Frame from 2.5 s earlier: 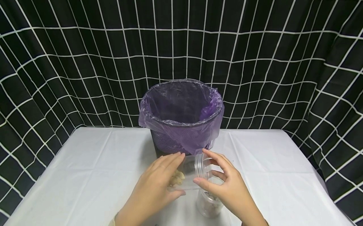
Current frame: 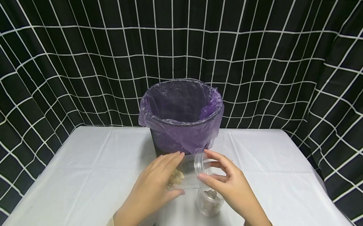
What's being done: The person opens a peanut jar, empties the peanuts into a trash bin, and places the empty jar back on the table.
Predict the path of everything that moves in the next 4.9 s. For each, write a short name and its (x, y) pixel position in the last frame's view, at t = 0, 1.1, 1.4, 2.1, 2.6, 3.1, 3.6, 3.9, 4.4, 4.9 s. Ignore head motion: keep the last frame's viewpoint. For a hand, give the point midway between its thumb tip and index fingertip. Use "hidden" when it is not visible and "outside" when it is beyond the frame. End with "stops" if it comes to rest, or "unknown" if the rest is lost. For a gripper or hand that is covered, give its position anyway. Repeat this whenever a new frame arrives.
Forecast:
clear plastic peanut jar: (184, 172) (183, 172) (183, 172) (183, 171) (183, 172) (182, 171) (179, 169) (175, 166) (165, 160) (146, 150)
clear round jar lid: (200, 168) (199, 168) (199, 168) (199, 168) (200, 168) (203, 168) (203, 167) (203, 166) (199, 168) (192, 172)
left hand: (191, 167) (190, 168) (190, 167) (190, 167) (192, 167) (191, 167) (187, 165) (182, 163) (171, 156) (155, 149)
right hand: (208, 157) (207, 158) (207, 157) (207, 157) (208, 158) (208, 157) (209, 158) (208, 157) (205, 159) (198, 163)

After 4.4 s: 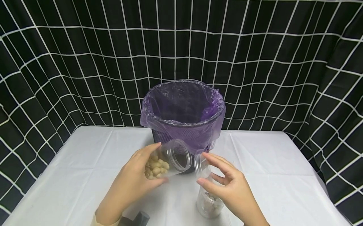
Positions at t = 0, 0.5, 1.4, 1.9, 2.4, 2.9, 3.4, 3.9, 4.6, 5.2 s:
clear plastic peanut jar: (166, 161) (148, 150) (122, 137) (118, 135) (118, 136) (118, 136) (114, 135) stops
clear round jar lid: (201, 169) (193, 173) (177, 186) (168, 194) (164, 197) (162, 199) (162, 201) (163, 203) stops
left hand: (172, 157) (156, 150) (135, 138) (132, 135) (132, 134) stops
right hand: (206, 161) (199, 164) (180, 177) (171, 185) (167, 187) (165, 190) (167, 193) (168, 194) stops

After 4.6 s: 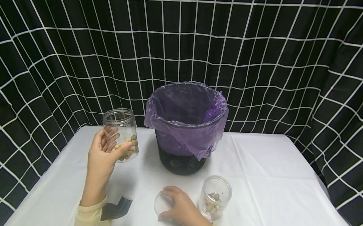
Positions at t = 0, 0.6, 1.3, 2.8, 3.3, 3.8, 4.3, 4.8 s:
clear plastic peanut jar: (121, 134) (119, 135) (124, 134) (124, 119) (118, 107) (122, 98) (124, 91) (132, 81)
left hand: (135, 132) (134, 132) (136, 132) (137, 117) (131, 106) (135, 98) (137, 91) (145, 84)
right hand: (170, 196) (172, 195) (172, 188) (219, 146) (232, 127) (236, 114) (237, 103) (233, 98)

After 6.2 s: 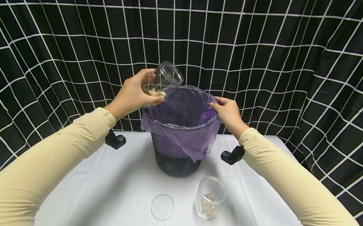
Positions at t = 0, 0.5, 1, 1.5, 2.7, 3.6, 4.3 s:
clear plastic peanut jar: (162, 83) (167, 84) (164, 87) (164, 93) (165, 97) (171, 94) (172, 81)
left hand: (170, 88) (174, 89) (173, 91) (175, 95) (176, 98) (181, 94) (181, 86)

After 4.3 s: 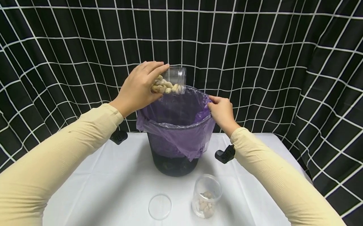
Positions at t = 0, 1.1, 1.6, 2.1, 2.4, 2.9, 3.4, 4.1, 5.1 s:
clear plastic peanut jar: (166, 80) hidden (165, 91) (164, 90) (165, 81) (168, 90) (168, 89) (163, 85) (164, 85)

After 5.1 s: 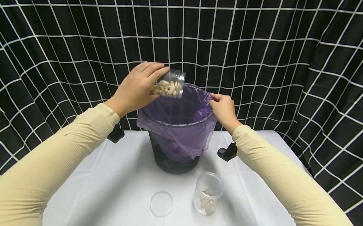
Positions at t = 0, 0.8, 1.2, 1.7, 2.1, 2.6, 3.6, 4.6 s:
clear plastic peanut jar: (165, 83) (166, 85) (169, 91) (170, 87) (167, 81) (164, 82) (161, 81) (163, 91)

